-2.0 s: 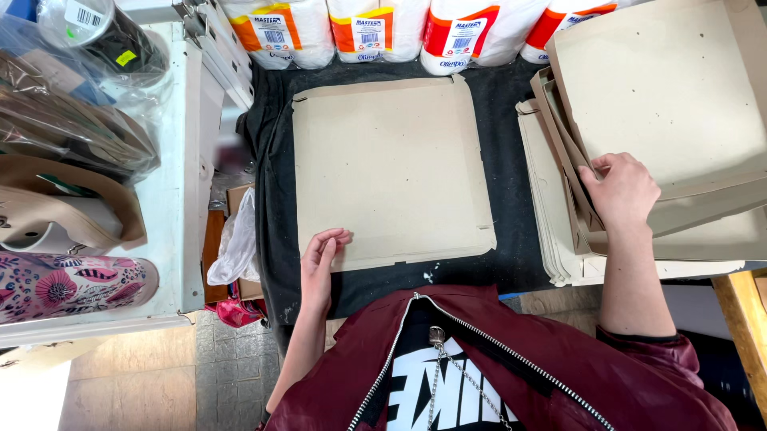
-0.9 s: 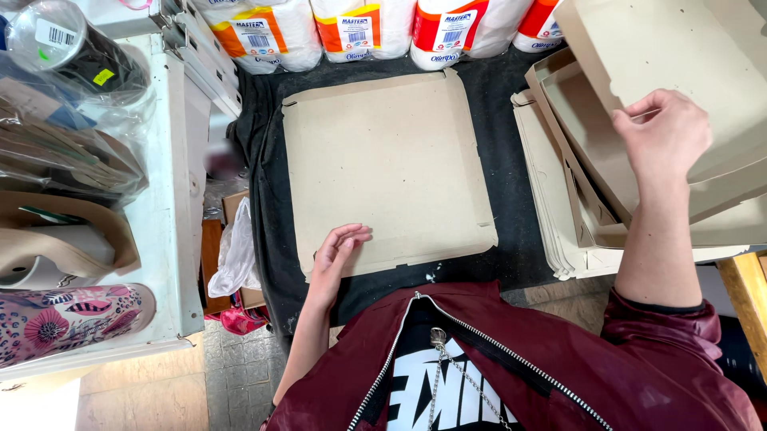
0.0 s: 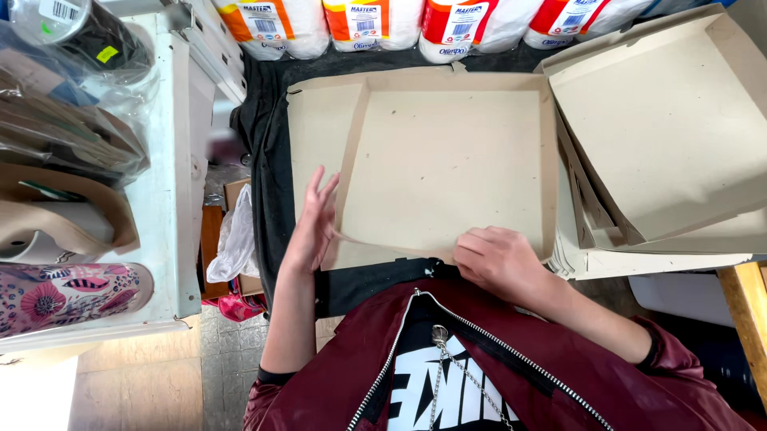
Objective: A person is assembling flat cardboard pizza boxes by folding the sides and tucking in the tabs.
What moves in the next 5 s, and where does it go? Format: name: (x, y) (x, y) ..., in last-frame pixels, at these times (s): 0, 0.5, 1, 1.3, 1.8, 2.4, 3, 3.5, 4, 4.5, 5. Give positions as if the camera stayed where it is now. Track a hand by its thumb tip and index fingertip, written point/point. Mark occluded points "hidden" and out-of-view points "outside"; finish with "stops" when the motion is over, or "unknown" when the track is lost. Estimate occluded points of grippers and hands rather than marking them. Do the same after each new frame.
brown cardboard pizza box tray: (446, 165) (386, 157) (387, 149) (390, 150) (389, 150) (392, 151) (393, 152) (382, 158) (389, 151) stops
left hand: (310, 200)/(322, 170) (309, 217)/(295, 169) (448, 229)/(452, 208) (454, 221)/(462, 216) (462, 221)/(459, 220) (462, 219)/(459, 220) (321, 201)/(323, 197) (411, 246)/(399, 245) (453, 227)/(458, 220) (459, 218)/(456, 221) (459, 219)/(454, 221)
right hand: (462, 249)/(474, 265) (450, 232)/(454, 234) (447, 222)/(451, 216) (472, 223)/(477, 217) (471, 216)/(473, 217) (488, 220)/(491, 218) (504, 205)/(498, 204) (466, 238)/(464, 220) (468, 225)/(472, 223) (465, 220)/(468, 220) (485, 219)/(486, 224)

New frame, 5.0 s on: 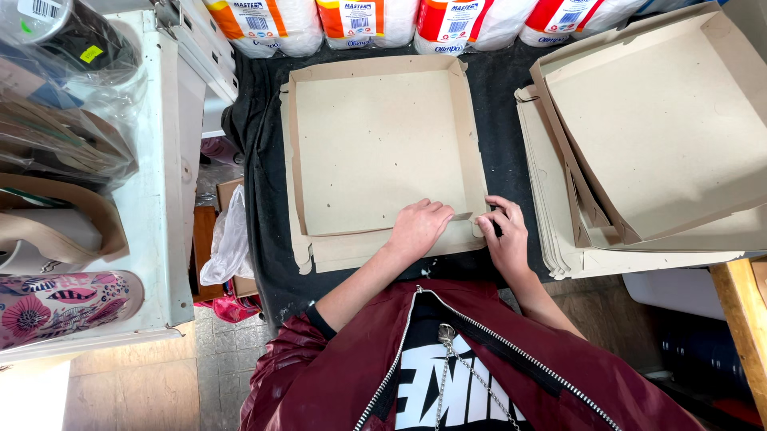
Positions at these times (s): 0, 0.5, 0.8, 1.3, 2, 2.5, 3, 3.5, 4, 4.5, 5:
left hand: (451, 216)/(447, 218) (308, 192)/(319, 183) (343, 230)/(345, 229) (428, 224)/(419, 220) (453, 212)/(449, 209) (433, 203)/(430, 209) (309, 200)/(310, 201) (397, 233)/(388, 231) (440, 211)/(435, 211) (452, 207)/(456, 207) (370, 222)/(380, 207)
right hand: (478, 216)/(479, 221) (492, 210)/(489, 204) (509, 201)/(510, 189) (454, 230)/(463, 225) (453, 214)/(460, 214) (470, 217)/(477, 214) (491, 196)/(492, 190) (469, 215)/(476, 195) (463, 208)/(466, 208) (478, 212)/(482, 210) (483, 210)/(485, 207)

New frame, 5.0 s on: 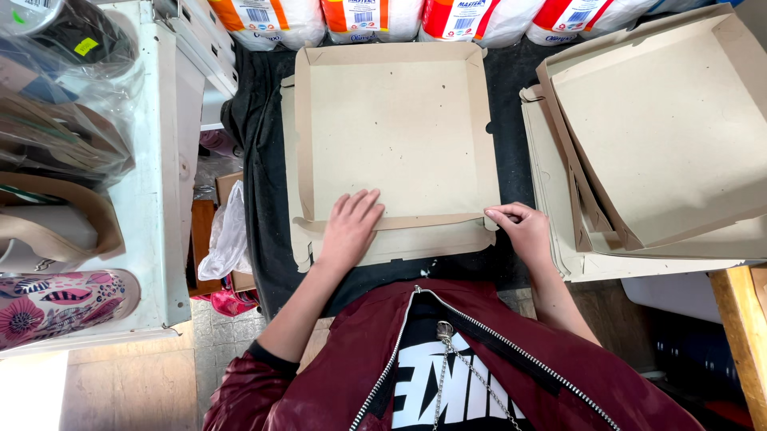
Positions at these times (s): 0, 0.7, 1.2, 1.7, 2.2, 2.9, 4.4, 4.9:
brown cardboard pizza box tray: (393, 138) (426, 134) (389, 123) (385, 162) (383, 161) (382, 165) stops
left hand: (373, 223)/(383, 209) (274, 190)/(290, 178) (306, 206)/(305, 210) (310, 232)/(279, 209) (377, 208)/(367, 178) (378, 138)/(370, 111) unknown
right hand: (487, 213)/(489, 210) (522, 177)/(537, 145) (487, 193)/(493, 169) (470, 211)/(497, 183) (437, 205)/(449, 174) (411, 136)/(423, 105) (696, 224)/(749, 221) (744, 236)/(749, 239)

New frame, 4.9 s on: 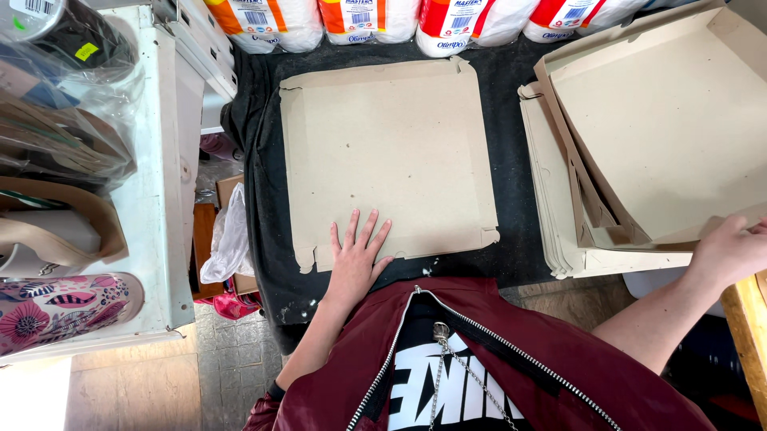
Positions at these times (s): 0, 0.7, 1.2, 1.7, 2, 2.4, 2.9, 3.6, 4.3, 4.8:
brown cardboard pizza box tray: (669, 120) (595, 120) (396, 143) (381, 143) (378, 140) (382, 139) (382, 140) (381, 140) (386, 158) (396, 141)
left hand: (394, 258)/(390, 221) (397, 241)/(358, 197) (346, 238)/(286, 218) (369, 225)/(360, 220) (430, 221)/(439, 203) (450, 217)/(446, 217) (456, 213)/(452, 214) (328, 152)/(335, 145) (361, 244)/(356, 241) (429, 228)/(427, 224)
right hand: (746, 225)/(751, 228) (694, 201)/(716, 186) (505, 165)/(507, 154) (468, 158)/(461, 150) (472, 194)/(465, 176) (468, 221)/(465, 213) (464, 216)/(465, 214) (480, 221)/(479, 214) (492, 196)/(491, 182) (452, 228)/(459, 224)

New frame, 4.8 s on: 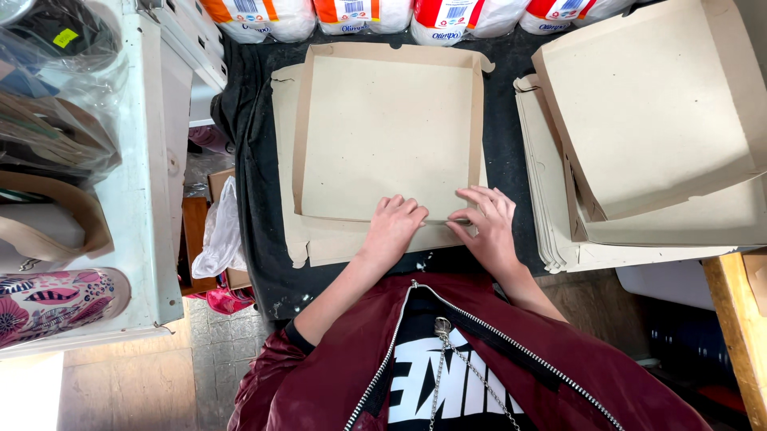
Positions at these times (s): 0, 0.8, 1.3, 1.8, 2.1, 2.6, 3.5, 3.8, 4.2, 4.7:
brown cardboard pizza box tray: (389, 136) (377, 138) (378, 137) (378, 137) (384, 136) (367, 142) (375, 134) stops
left hand: (423, 225)/(421, 220) (446, 211)/(455, 206) (453, 208)/(454, 206) (404, 180)/(405, 180) (307, 184)/(312, 180) (395, 237)/(383, 237) (447, 209)/(444, 208) (448, 208)/(445, 207) (448, 208)/(445, 203) (289, 170)/(294, 168)
right hand: (446, 225)/(453, 220) (463, 210)/(470, 210) (461, 210)/(468, 211) (474, 212)/(488, 216) (488, 201)/(499, 203) (448, 231)/(448, 226) (457, 209)/(462, 209) (457, 210)/(459, 210) (471, 210)/(479, 217) (476, 203)/(486, 202)

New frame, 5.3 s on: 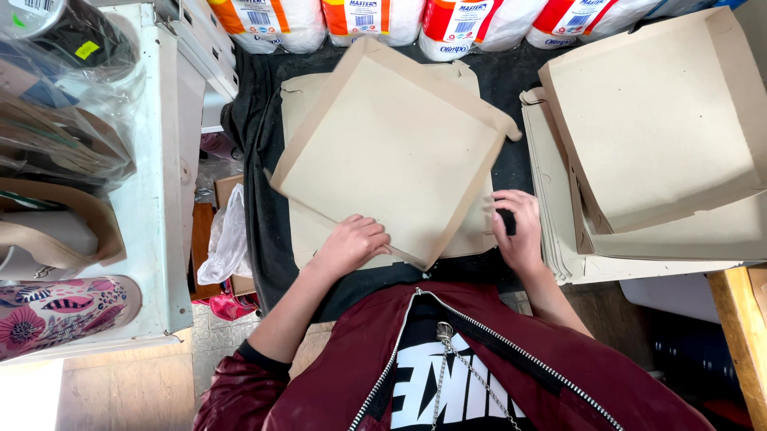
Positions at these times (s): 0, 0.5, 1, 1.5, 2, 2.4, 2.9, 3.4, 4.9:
brown cardboard pizza box tray: (389, 153) (381, 142) (380, 141) (381, 143) (384, 142) (406, 125) (370, 76) (389, 166) (383, 164)
left hand: (392, 252)/(381, 242) (438, 217)/(433, 216) (453, 213)/(452, 210) (457, 213)/(458, 209) (429, 220)/(436, 213) (316, 217)/(322, 200) (275, 196)/(278, 194) (311, 224)/(306, 237) (378, 174)/(365, 146)
right hand: (498, 206)/(495, 201) (459, 218)/(461, 215) (461, 215)/(468, 214) (464, 216)/(470, 214) (490, 214)/(487, 212) (526, 195)/(531, 198) (511, 156)/(544, 120) (478, 200)/(488, 189) (428, 175)/(436, 146)

